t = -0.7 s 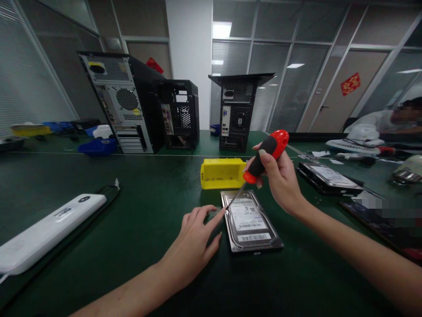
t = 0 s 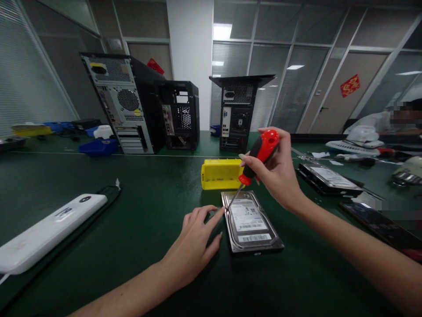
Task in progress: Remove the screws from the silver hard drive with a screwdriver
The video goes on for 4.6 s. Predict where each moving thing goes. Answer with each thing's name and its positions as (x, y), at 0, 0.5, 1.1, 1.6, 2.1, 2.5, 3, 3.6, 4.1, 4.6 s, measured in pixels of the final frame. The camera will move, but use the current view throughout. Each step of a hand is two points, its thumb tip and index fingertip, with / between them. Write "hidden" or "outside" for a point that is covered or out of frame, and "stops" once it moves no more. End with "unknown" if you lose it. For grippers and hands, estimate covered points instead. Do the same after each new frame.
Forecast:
red and black screwdriver: (252, 168) (242, 164) (237, 164) (233, 166) (232, 164) (239, 164) stops
left hand: (219, 234)/(227, 209) (220, 234)/(228, 210) (219, 234)/(228, 209) (220, 233)/(224, 209) (220, 234)/(224, 203) (235, 244)/(231, 220) (237, 253)/(240, 217) unknown
right hand: (243, 159)/(257, 136) (237, 146)/(247, 132) (235, 138)/(234, 138) (229, 130)/(225, 138) (226, 135)/(221, 122) (228, 138)/(242, 127) (245, 129)/(243, 131) (237, 132)/(239, 138) (237, 133)/(236, 141) (244, 130)/(229, 143)

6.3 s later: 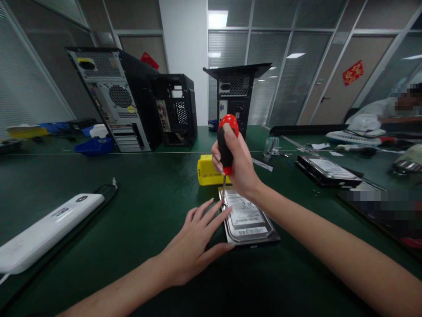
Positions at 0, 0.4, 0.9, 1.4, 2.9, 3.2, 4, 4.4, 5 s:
right hand: (227, 127)/(221, 138) (240, 124)/(212, 142) (235, 127)/(214, 145) (235, 128)/(215, 146) (225, 149)/(224, 146) (227, 147)/(222, 148) (220, 146)/(221, 149) (212, 153)/(226, 142) (217, 146)/(226, 143)

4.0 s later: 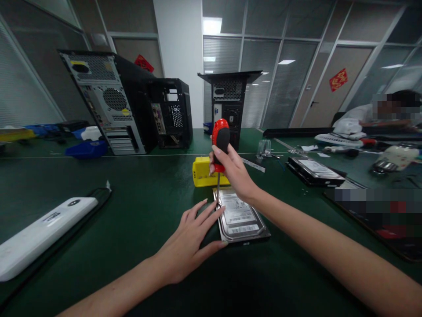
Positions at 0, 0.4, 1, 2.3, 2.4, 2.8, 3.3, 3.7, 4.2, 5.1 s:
red and black screwdriver: (220, 158) (220, 159) (222, 161) (233, 156) (235, 158) (236, 155) (229, 151) (223, 149) (229, 145) (224, 145)
left hand: (225, 242)/(225, 208) (225, 242)/(226, 208) (224, 243)/(225, 208) (222, 236)/(223, 207) (219, 235)/(222, 207) (219, 237)/(222, 208) (220, 242)/(222, 210) (224, 242)/(226, 208) (224, 244)/(227, 208) (226, 233)/(226, 202)
right hand: (213, 149)/(214, 152) (205, 156)/(219, 146) (210, 149)/(219, 146) (236, 138)/(227, 144) (235, 138)/(231, 143) (242, 136)/(227, 148) (225, 144)/(220, 147) (221, 149)/(211, 131) (227, 138)/(220, 133) (223, 139)/(213, 127)

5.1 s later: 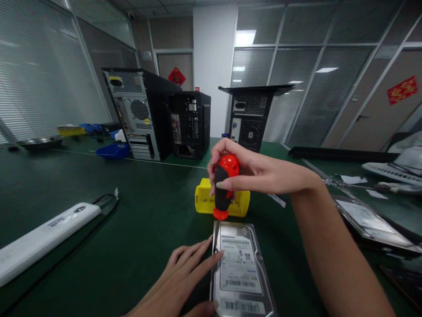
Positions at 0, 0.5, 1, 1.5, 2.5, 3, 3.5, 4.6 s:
red and black screwdriver: (223, 198) (224, 205) (226, 203) (224, 205) (228, 208) (221, 210) (222, 206) (220, 203)
left hand: (215, 311)/(225, 256) (216, 309)/(222, 252) (214, 299)/(213, 255) (212, 289)/(218, 247) (205, 270)/(215, 252) (207, 277)/(214, 249) stops
right hand: (222, 190)/(213, 168) (216, 185)/(215, 171) (216, 185)/(214, 175) (217, 195)/(210, 170) (221, 194)/(213, 169) (231, 191)/(209, 175) (214, 194)/(208, 178) (206, 183)/(205, 176)

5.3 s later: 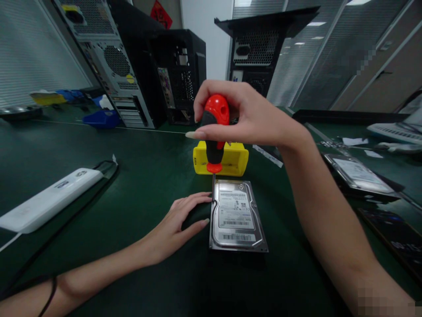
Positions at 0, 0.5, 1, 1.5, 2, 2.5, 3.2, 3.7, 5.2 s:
red and black screwdriver: (215, 152) (218, 151) (225, 152) (219, 152) (212, 154) (213, 151) (316, 113) (378, 147) (373, 205)
right hand: (194, 140)/(198, 121) (208, 123)/(208, 123) (204, 116)/(226, 133) (199, 130)/(208, 128) (197, 143)/(197, 131) (206, 156)/(201, 138) (325, 55)/(328, 68) (366, 124)/(408, 117) (331, 166)/(337, 172)

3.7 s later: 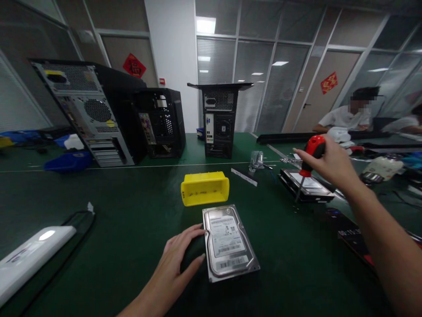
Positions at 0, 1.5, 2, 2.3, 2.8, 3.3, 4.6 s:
red and black screwdriver: (307, 167) (319, 206) (339, 242) (322, 242) (289, 242) (237, 223) hidden
right hand: (296, 153)/(314, 149) (288, 181)/(293, 186) (302, 210)/(296, 209) unknown

